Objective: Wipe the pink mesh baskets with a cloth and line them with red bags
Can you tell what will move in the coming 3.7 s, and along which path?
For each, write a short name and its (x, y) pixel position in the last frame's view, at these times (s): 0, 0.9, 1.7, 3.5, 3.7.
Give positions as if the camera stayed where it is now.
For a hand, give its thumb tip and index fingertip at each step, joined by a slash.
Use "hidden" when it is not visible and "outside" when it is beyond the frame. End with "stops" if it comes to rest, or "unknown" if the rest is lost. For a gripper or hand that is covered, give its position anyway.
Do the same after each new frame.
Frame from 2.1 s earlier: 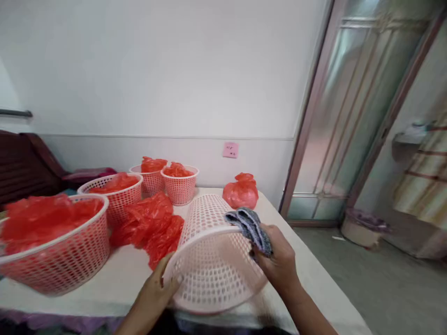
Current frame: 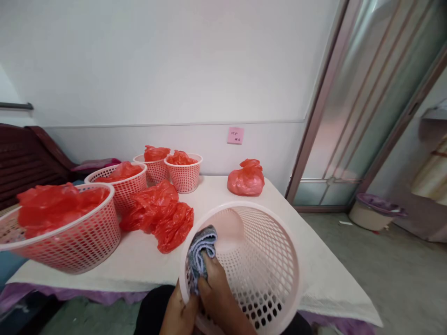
pink mesh basket: (241, 261) (249, 275) (249, 261) (248, 278) (245, 273)
blue-gray speckled cloth: (201, 251) (230, 250) (225, 275) (227, 251) (225, 264)
left hand: (199, 284)/(200, 269) (197, 269)/(202, 253) (210, 234)/(213, 231) (197, 306)/(196, 270) (198, 292)/(198, 259)
right hand: (201, 277)/(193, 252) (226, 266)/(216, 257) (223, 320)/(215, 283) (223, 262)/(216, 250) (235, 288)/(228, 288)

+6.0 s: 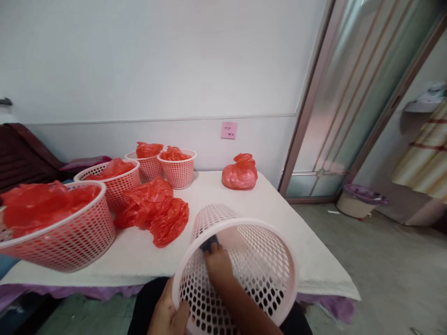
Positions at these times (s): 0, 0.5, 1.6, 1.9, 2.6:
pink mesh basket: (232, 268) (236, 265) (227, 247) (226, 261) (232, 262)
blue-gray speckled cloth: (209, 244) (227, 256) (201, 266) (231, 246) (207, 246)
left hand: (188, 297)/(192, 268) (183, 267)/(184, 241) (197, 267)/(204, 264) (189, 266)/(190, 245) (190, 270)/(194, 248)
right hand: (210, 257)/(206, 255) (231, 283)/(229, 287) (202, 308)/(192, 290) (243, 262)/(240, 265) (207, 259)/(203, 257)

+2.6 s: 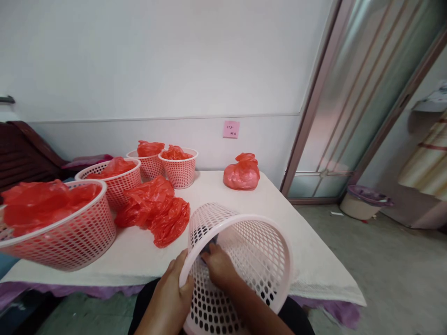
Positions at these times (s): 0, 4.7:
blue-gray speckled cloth: (208, 247) (222, 244)
right hand: (208, 260)/(204, 258) (219, 221)/(218, 220)

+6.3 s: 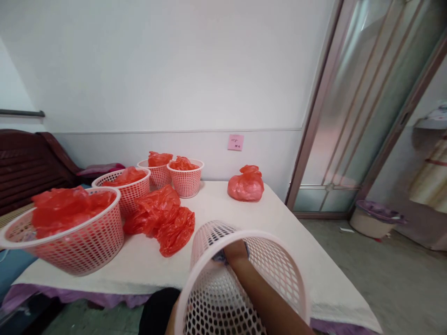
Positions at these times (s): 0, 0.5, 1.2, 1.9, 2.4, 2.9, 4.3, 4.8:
pink mesh basket: hidden hidden (203, 252) (187, 231) (192, 229) (215, 235) (214, 242) (220, 242)
blue-gray speckled cloth: (226, 252) (208, 270) (263, 271) (225, 261) (247, 263) (274, 265) (220, 269) (215, 287)
right hand: (214, 237)/(216, 233) (220, 264)/(216, 259) (280, 264)/(279, 253) (235, 262)/(236, 251) unknown

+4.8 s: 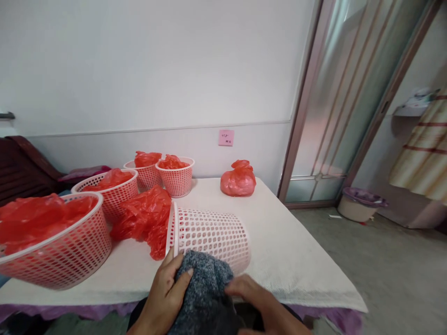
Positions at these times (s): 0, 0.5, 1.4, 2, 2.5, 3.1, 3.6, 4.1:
pink mesh basket: (207, 244) (212, 249) (212, 256) (218, 261) (220, 253) (213, 247) (195, 262) (205, 261)
blue-gray speckled cloth: (203, 292) (201, 301) (253, 250) (253, 226) (197, 273) (206, 279) (246, 248) (245, 235)
left hand: (192, 265)/(198, 254) (190, 276)/(194, 261) (199, 264)/(195, 243) (208, 289)/(207, 265) (194, 257)/(193, 256) (195, 233)/(201, 238) (236, 315)/(234, 279) (217, 301)/(218, 288)
right hand: (237, 326)/(224, 290) outside/(190, 306) (241, 273)/(244, 249) (262, 232)/(257, 225) (206, 304)/(205, 281) (203, 316)/(212, 285) (232, 269)/(234, 262) (252, 259)/(247, 237)

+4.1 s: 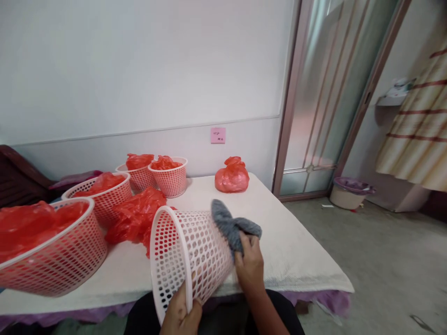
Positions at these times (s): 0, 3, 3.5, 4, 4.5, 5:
pink mesh basket: (194, 256) (201, 236) (195, 248) (191, 246) (194, 251) (196, 255)
blue-gray speckled cloth: (234, 228) hidden (238, 258) (232, 242) (246, 240) (247, 237)
left hand: (206, 291)/(207, 280) (190, 239)/(187, 232) (210, 288)/(213, 262) (217, 296)/(221, 289) (202, 267)/(202, 253) (185, 246)/(184, 246)

